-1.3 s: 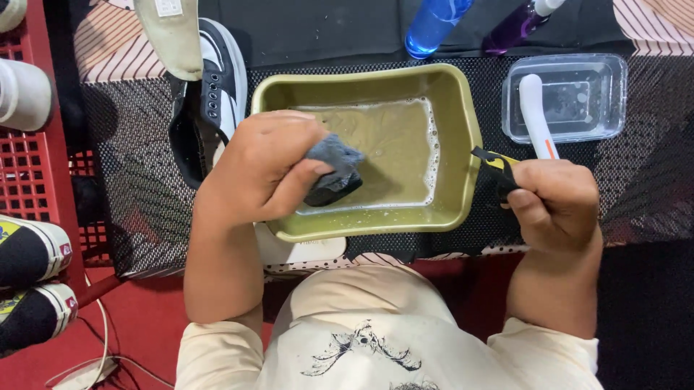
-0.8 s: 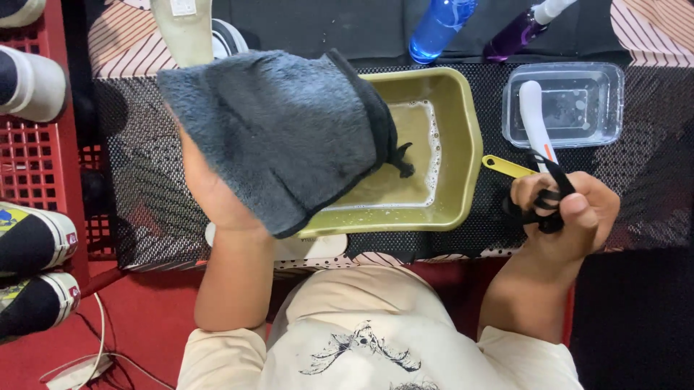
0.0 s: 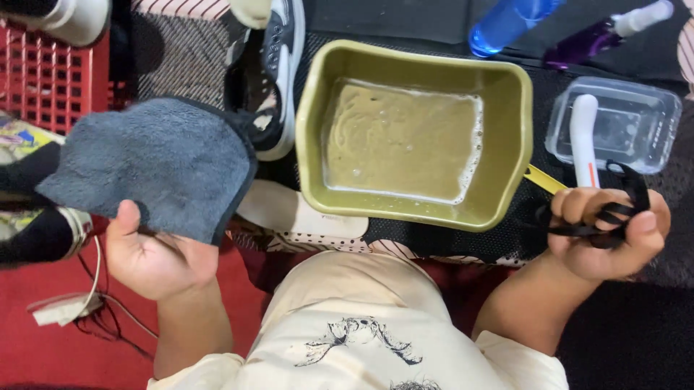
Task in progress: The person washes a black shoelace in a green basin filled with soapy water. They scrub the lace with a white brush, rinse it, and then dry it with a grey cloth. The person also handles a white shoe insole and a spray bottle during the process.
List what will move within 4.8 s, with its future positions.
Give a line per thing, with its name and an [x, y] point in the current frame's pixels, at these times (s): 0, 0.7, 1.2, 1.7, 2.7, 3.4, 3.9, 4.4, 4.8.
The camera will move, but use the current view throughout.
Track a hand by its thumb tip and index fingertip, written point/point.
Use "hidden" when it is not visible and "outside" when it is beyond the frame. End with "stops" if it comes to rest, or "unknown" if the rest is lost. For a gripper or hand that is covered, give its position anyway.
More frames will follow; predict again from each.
grey cloth: [157, 165] [185, 136] [191, 131] stops
black shoelace: [613, 211] [569, 211] [421, 228] [439, 221] [420, 218] [401, 236] [406, 246] [384, 210] [478, 284]
left hand: [123, 208]/[119, 153] [159, 192]/[159, 184] [378, 254]/[358, 156] [378, 223]/[389, 228] [278, 221]/[288, 213] [271, 223]/[275, 207] [229, 238]/[249, 229] [173, 206]/[192, 186] [457, 279]/[506, 242]
right hand: [649, 217]/[617, 223] [603, 214]/[585, 221] [405, 256]/[403, 236] [476, 246]/[489, 210] [526, 241]/[555, 233] [531, 246]/[539, 252] [592, 248]/[585, 261] [569, 246]/[551, 236] [537, 341]/[521, 346]

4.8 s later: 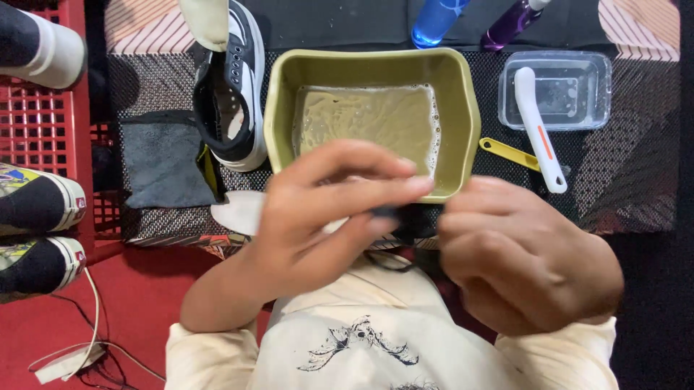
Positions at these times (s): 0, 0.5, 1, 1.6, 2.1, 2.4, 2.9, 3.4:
black shoelace: [407, 225] [414, 171] [411, 187] [500, 213] [513, 201] [521, 192] [531, 183] [536, 185]
left hand: [380, 218]/[418, 184] [401, 164]/[428, 122] [430, 187]/[433, 94] [442, 245]/[457, 237] [454, 216]/[462, 220] [461, 199]/[462, 213] [466, 202]/[489, 188] [457, 207]/[477, 187]
right hand: [464, 266]/[458, 277] [409, 191]/[439, 159] [412, 201]/[416, 179] [541, 203]/[547, 191] [553, 192]/[557, 185] [566, 188]/[564, 179] [591, 176]/[585, 173] [606, 189]/[603, 164]

